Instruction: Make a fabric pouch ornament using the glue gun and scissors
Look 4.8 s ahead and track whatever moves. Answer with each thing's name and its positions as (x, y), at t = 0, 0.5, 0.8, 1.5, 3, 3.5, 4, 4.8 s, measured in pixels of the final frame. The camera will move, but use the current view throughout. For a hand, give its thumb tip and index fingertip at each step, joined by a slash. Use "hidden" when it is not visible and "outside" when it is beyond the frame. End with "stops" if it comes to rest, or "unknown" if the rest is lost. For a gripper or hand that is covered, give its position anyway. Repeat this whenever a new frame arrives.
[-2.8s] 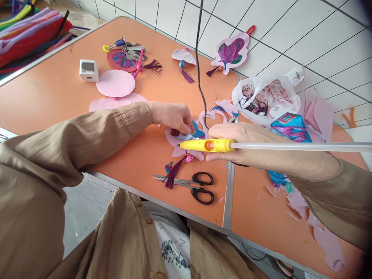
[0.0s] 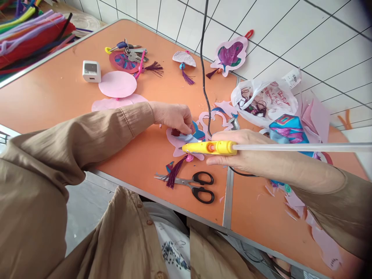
right hand: (202, 157)/(217, 155) (203, 158)/(211, 156) (204, 161)/(213, 157) (201, 157)/(210, 156) (203, 160)/(208, 157) (198, 155)/(195, 153) (195, 151)/(215, 153) (203, 162)/(213, 161)

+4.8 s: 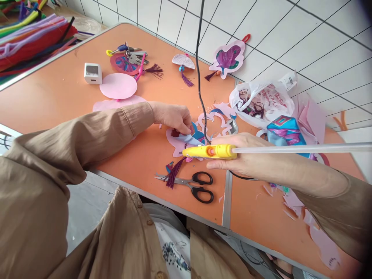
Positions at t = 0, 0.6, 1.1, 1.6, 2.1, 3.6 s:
yellow hot glue gun: (210, 152) (210, 152) (229, 143) (253, 136) (238, 136) hidden
left hand: (188, 136)/(181, 137) (189, 134)/(181, 138) (191, 133)/(182, 137) (181, 139)/(179, 137) (178, 146)/(181, 137) (178, 145)/(182, 136)
right hand: (202, 162)/(212, 161) (201, 161)/(214, 163) (212, 156)/(225, 157) (228, 146)/(226, 135) (220, 143)/(213, 125) unknown

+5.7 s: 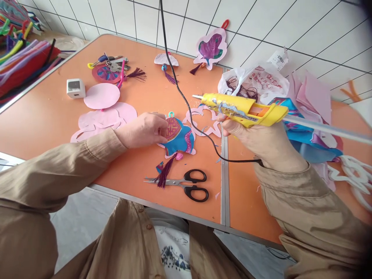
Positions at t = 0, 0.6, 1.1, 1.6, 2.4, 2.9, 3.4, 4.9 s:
yellow hot glue gun: (243, 111) (211, 116) (209, 116) (208, 119) hidden hidden hidden hidden
blue and pink fabric pouch ornament with tassel: (177, 137) (176, 138) (176, 137) (175, 141) (194, 119) (196, 119) (192, 119) (197, 125)
left hand: (165, 139)/(158, 138) (161, 135)/(150, 133) (164, 128)/(159, 126) (165, 130)/(162, 128) (185, 144)/(174, 145) (181, 145)/(176, 147) (185, 141)/(178, 144) (182, 147)/(180, 145)
right hand: (219, 119)/(222, 119) (213, 128)/(210, 108) (214, 127)/(209, 111) (208, 124)/(205, 109) (195, 123)/(203, 124) unknown

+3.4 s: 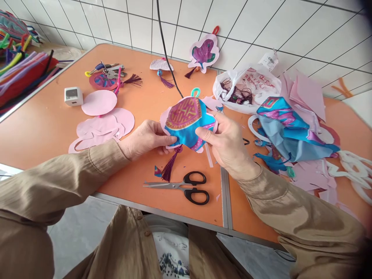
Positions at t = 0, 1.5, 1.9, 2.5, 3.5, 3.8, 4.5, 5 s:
blue and pink fabric pouch ornament with tassel: (188, 122) (193, 128) (188, 123) (182, 125) (174, 134) stops
left hand: (182, 144)/(176, 147) (180, 150)/(177, 148) (185, 148)/(174, 147) (185, 145)/(174, 147) (177, 150)/(168, 152) (177, 150)/(168, 153) (176, 151)/(167, 153) (182, 139)/(169, 152)

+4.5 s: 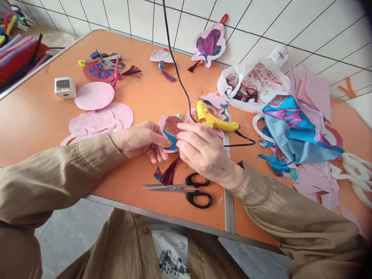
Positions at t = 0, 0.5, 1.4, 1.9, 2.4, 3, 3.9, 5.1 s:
blue and pink fabric pouch ornament with tassel: (176, 134) (176, 132) (181, 142) (177, 137) (172, 136) (168, 134) (173, 129) (164, 133)
left hand: (179, 151)/(169, 154) (187, 139)/(170, 152) (189, 129)/(173, 141) (184, 127)/(174, 133) (179, 127)/(173, 130) (173, 126)/(167, 128) (174, 118)/(168, 123) unknown
right hand: (179, 141)/(177, 150) (179, 145)/(175, 150) (190, 130)/(188, 123) (187, 132)/(182, 119) (185, 138)/(182, 115) (185, 137)/(184, 116) (202, 131)/(182, 153) (173, 152)/(164, 150)

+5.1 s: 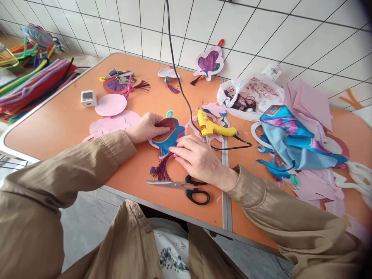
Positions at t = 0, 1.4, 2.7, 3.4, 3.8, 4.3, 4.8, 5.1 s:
blue and pink fabric pouch ornament with tassel: (168, 136) (173, 139) (183, 128) (184, 119) (175, 112) (170, 113) stops
black-handled scissors: (184, 186) (184, 186) (184, 186) (184, 186) (184, 186) (182, 185) (202, 177) (221, 168)
right hand: (176, 152)/(168, 151) (199, 135)/(189, 133) (193, 129)/(192, 121) (213, 123)/(204, 121) (202, 178)/(203, 177) (209, 186)/(190, 184) (244, 255)/(183, 219) (259, 206)/(209, 179)

